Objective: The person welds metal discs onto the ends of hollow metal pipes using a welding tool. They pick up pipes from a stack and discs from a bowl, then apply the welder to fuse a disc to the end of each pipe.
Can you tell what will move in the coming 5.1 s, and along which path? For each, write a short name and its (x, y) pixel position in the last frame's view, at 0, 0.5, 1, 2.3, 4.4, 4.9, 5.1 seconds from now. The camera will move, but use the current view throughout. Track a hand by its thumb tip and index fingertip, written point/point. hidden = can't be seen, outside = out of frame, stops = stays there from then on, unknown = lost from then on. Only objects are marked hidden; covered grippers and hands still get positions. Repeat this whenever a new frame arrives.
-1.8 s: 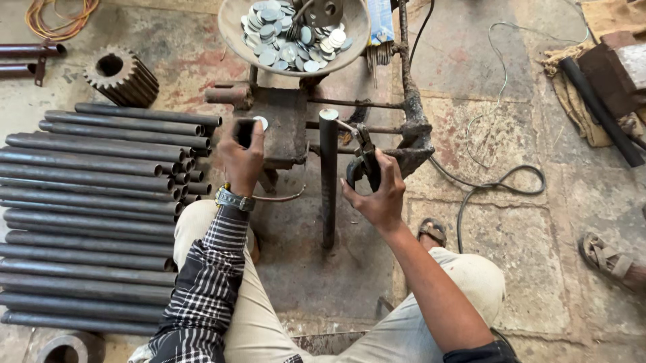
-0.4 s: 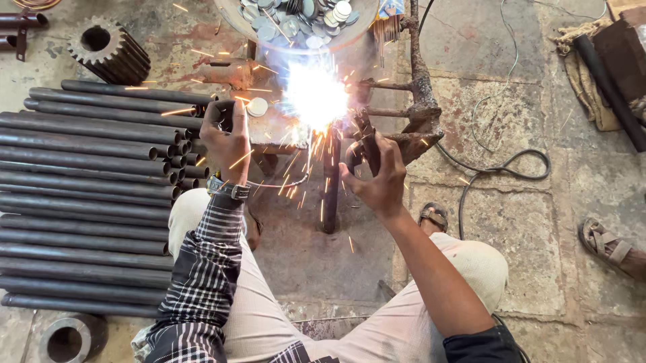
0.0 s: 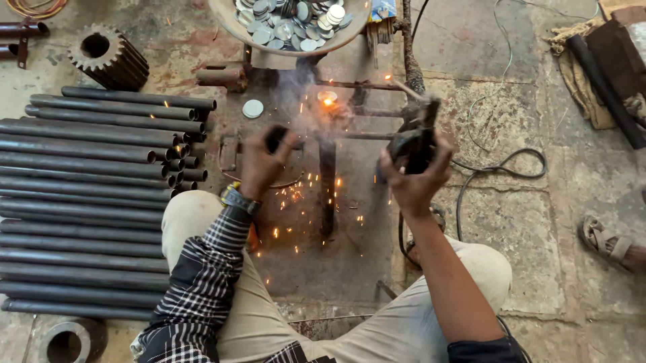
welding electrode holder: (418, 143) (589, 178) outside outside hidden hidden hidden
dark metal pipe: (327, 166) (327, 166) (322, 150) (522, 142) hidden hidden hidden
dark metal pipe: hidden hidden hidden hidden (89, 212) (86, 191) (82, 195)
left hand: (294, 139)/(290, 136) (337, 187)/(321, 175) (323, 177)/(306, 165) (485, 158)/(485, 143) (171, 211)/(156, 222) (183, 198)/(158, 191) (177, 204)/(156, 199)
right hand: (385, 150)/(434, 131) (552, 174)/(618, 182) outside outside (431, 178)/(470, 179) unknown

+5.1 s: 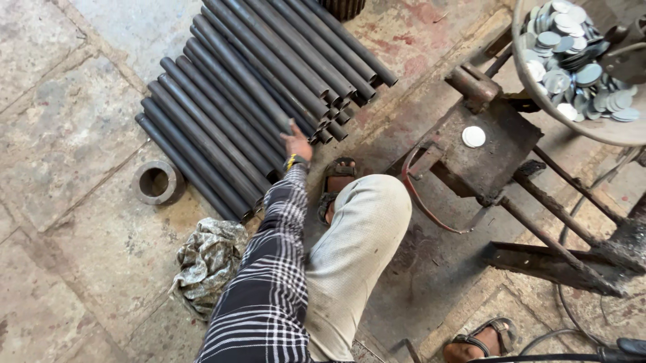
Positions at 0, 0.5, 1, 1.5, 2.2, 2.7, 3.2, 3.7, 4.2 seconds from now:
welding electrode holder: hidden outside outside outside outside outside (606, 303) (610, 299) (595, 299)
dark metal pipe: (247, 77) (226, 68) outside (578, 242) (477, 232) (494, 236) stops
small silver metal disc: (473, 136) (473, 136) (473, 136) (473, 136) (473, 136) (473, 136) (466, 136) (471, 132) (551, 178)
left hand: (304, 139)/(292, 122) (257, 108)/(254, 109) (280, 104)/(254, 78) (533, 103)/(544, 101) (518, 183)/(519, 173) (502, 126)/(522, 111) (463, 142)/(463, 123) (470, 136)/(452, 127) (542, 172)/(532, 169)

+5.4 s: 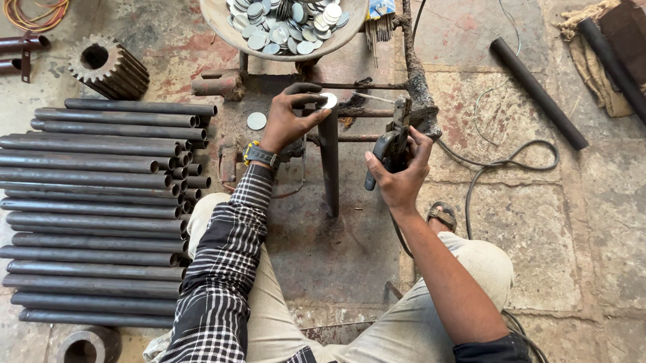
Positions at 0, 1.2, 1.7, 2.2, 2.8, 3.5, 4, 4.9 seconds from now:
welding electrode holder: (391, 144) (380, 147) (379, 147) (379, 148) (381, 147) (381, 150) (371, 148) (369, 146)
left hand: (327, 111)/(324, 99) (330, 108)/(317, 105) (328, 106)/(317, 104) (333, 106)/(315, 94) (329, 104)/(316, 92) (326, 106)/(313, 104) (252, 72)/(260, 81) (271, 77)/(274, 82)
right hand: (370, 153)/(406, 131) (360, 156)/(394, 132) (359, 157)/(393, 133) (359, 157)/(393, 133) (361, 156)/(394, 133) (353, 162)/(393, 139) (341, 166)/(378, 144) (344, 161)/(374, 142)

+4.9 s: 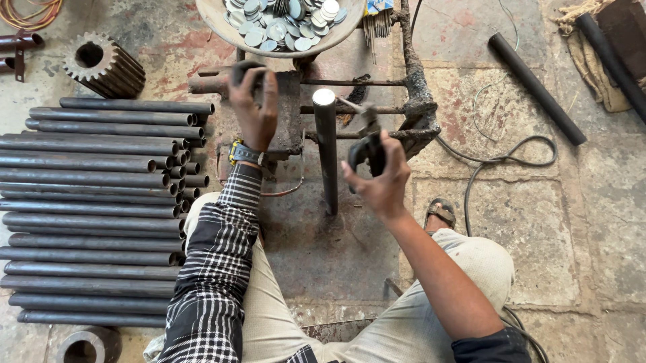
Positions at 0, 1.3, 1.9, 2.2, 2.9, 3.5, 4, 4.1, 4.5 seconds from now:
welding electrode holder: (368, 144) (371, 144) (370, 144) (373, 146) (392, 143) (376, 147) (368, 141) stops
left hand: (268, 75)/(271, 80) (240, 71)/(255, 73) (239, 72)/(255, 75) (239, 72)/(255, 76) (295, 87)/(306, 88) (309, 97)/(315, 98) (309, 96)/(312, 97) (310, 95)/(313, 96) (312, 98)/(312, 91)
right hand: (344, 160)/(373, 140) (343, 161)/(376, 138) (342, 161)/(374, 136) (344, 161)/(377, 137) (371, 152)/(400, 128) (348, 161)/(387, 135) (341, 161)/(376, 134) stops

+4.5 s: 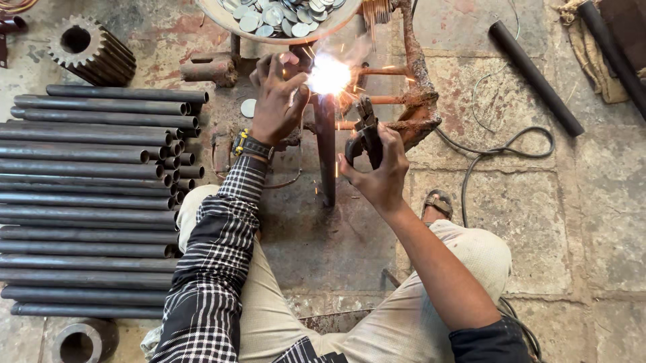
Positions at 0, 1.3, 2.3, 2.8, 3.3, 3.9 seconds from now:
welding electrode holder: (366, 136) (409, 125) (362, 141) (360, 139) stops
dark metal pipe: (326, 145) (326, 139) (318, 163) (320, 159) stops
left hand: (309, 88)/(310, 81) (342, 155)/(319, 145) (325, 175)/(317, 169) (334, 215)/(326, 207) (337, 217)/(329, 209) (337, 219)/(330, 211)
right hand: (341, 153)/(374, 128) (377, 135)/(423, 116) (335, 160)/(367, 130) (336, 160)/(368, 128) stops

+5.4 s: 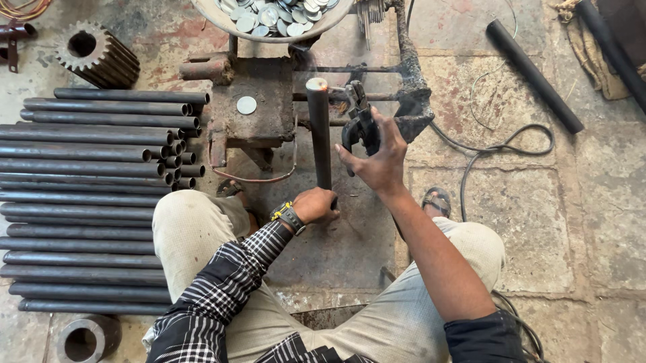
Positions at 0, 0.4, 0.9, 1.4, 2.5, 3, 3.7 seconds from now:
welding electrode holder: (361, 121) (360, 122) (447, 119) (632, 187) outside outside (574, 162)
dark metal pipe: (321, 146) (321, 147) (321, 144) (318, 143) (491, 138) (526, 91) (526, 91)
small silver metal disc: (317, 84) (316, 82) (315, 81) (294, 85) hidden hidden hidden
left hand: (337, 214)/(330, 206) (336, 213)/(331, 207) (334, 198)/(322, 187) (324, 170)/(311, 159) (474, 143)/(463, 141) (397, 204)/(394, 196) (119, 229)/(117, 226)
right hand: (336, 145)/(369, 111) (337, 144)/(368, 110) (415, 126)/(459, 113) (619, 180)/outside outside outside (565, 154)/(610, 161)

